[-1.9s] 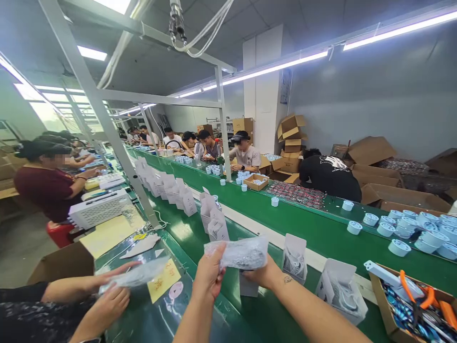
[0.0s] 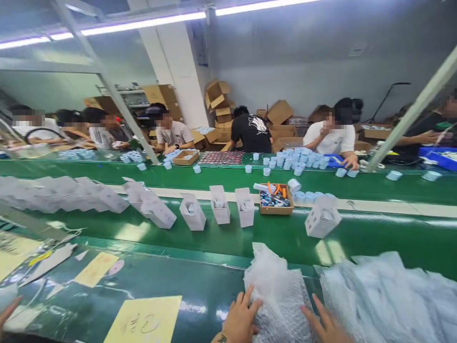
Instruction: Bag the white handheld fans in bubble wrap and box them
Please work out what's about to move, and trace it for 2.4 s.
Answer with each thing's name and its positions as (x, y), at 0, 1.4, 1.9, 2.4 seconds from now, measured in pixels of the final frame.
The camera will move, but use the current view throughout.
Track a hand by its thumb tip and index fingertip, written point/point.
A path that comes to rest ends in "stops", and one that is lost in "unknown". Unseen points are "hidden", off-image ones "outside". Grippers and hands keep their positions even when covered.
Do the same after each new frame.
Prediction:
stack of bubble wrap bags: (277, 295) (268, 296) (271, 284) (275, 282)
left hand: (253, 337)/(264, 305) (270, 315)/(268, 311) (277, 264)/(270, 247) (269, 265)/(263, 252)

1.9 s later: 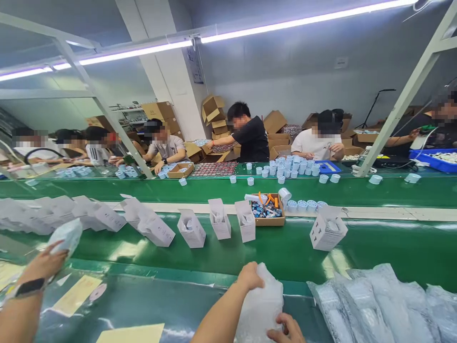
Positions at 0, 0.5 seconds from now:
left hand: (267, 283)/(260, 263) (250, 286)/(247, 270)

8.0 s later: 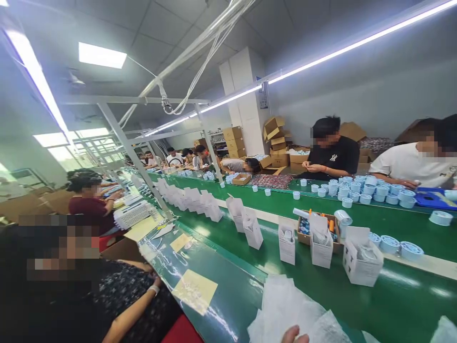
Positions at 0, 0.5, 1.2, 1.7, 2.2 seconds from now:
bubble-wrapped handheld fan: hidden (230, 248) (230, 204) (238, 208) (245, 213)
small white open box: (287, 245) (287, 245) (287, 245) (287, 245) (262, 231)

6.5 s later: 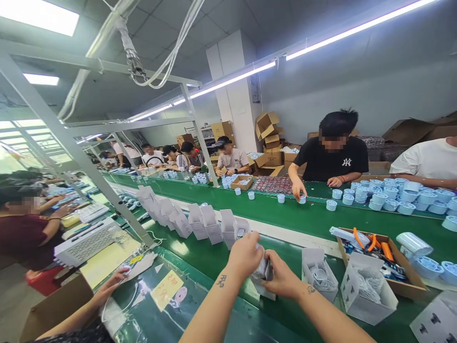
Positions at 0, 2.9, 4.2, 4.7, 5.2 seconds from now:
bubble-wrapped handheld fan: (262, 266) (280, 251) stops
bubble-wrapped handheld fan: hidden (275, 302) (242, 225) (249, 227) (256, 236)

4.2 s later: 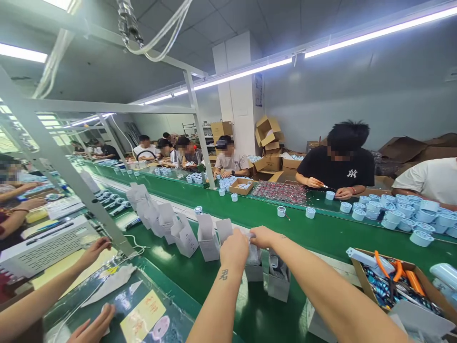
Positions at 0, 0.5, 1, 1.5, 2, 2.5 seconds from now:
bubble-wrapped handheld fan: (246, 242) (255, 245) (264, 257) (261, 262) (270, 268) (270, 271)
left hand: (239, 239)/(235, 240) (249, 254)/(253, 245) (257, 278)/(261, 258) (254, 278)/(264, 259) (260, 278)/(269, 267) (258, 271)/(262, 259)
right hand: (247, 245)/(248, 242) (255, 251)/(256, 247) (263, 246)/(260, 237) (265, 275)/(258, 259) (280, 279)/(265, 262) (281, 277)/(269, 267)

